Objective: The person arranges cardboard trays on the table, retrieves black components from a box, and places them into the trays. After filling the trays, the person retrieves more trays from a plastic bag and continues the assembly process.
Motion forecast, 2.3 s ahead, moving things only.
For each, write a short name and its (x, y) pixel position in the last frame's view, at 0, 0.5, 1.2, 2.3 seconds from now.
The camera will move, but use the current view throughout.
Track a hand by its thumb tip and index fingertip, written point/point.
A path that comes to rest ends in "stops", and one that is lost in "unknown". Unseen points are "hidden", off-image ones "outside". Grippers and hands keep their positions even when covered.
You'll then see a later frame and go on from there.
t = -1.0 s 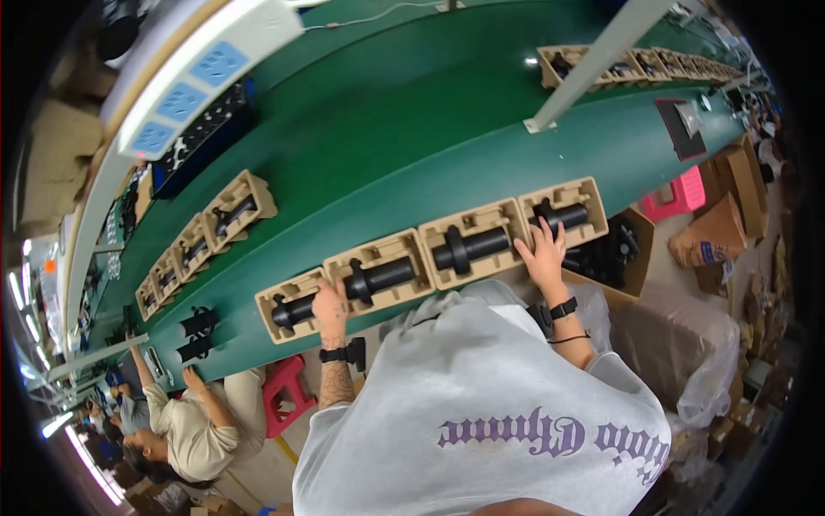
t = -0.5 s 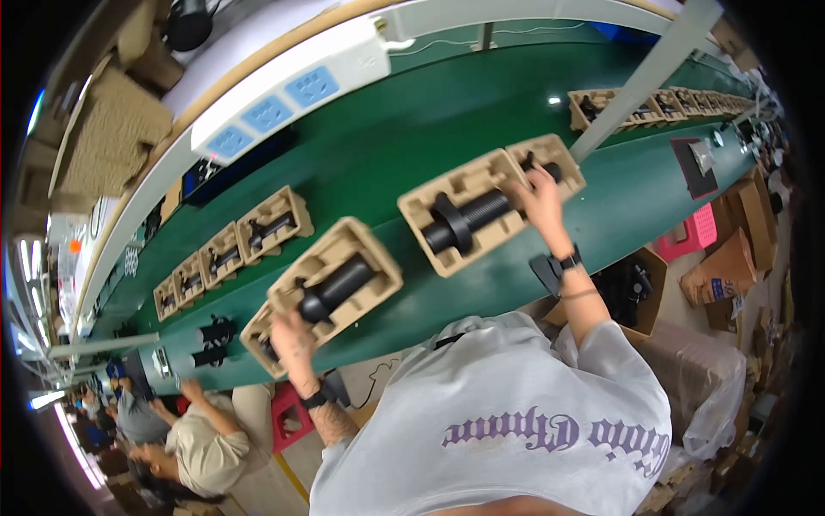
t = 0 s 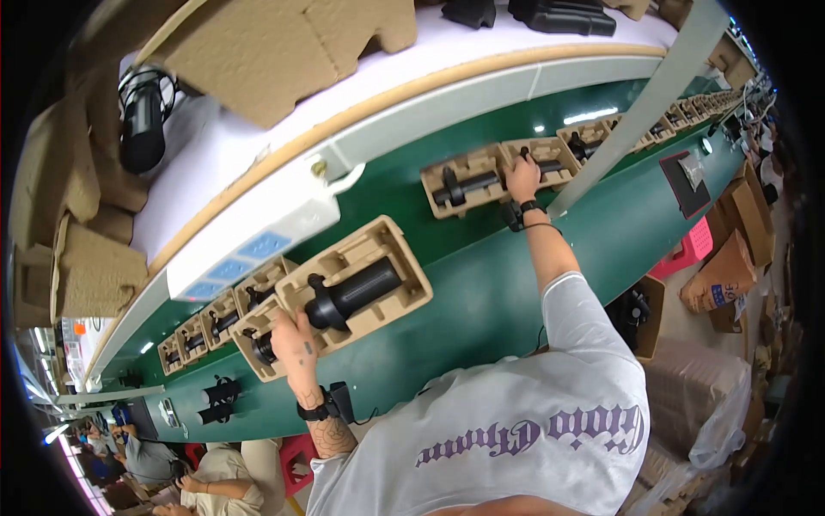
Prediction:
pair of cardboard trays with black parts: (330, 298) (339, 294) (349, 309) (351, 258)
pair of cardboard trays with black parts: (500, 175) (494, 180) (501, 185) (480, 196)
left hand: (301, 309)/(292, 320) (314, 301)/(306, 308) (334, 311)/(329, 321) (349, 247)/(341, 252)
right hand: (506, 165)/(514, 163) (497, 176)/(508, 168) (493, 175)/(501, 166) (510, 248)/(497, 245)

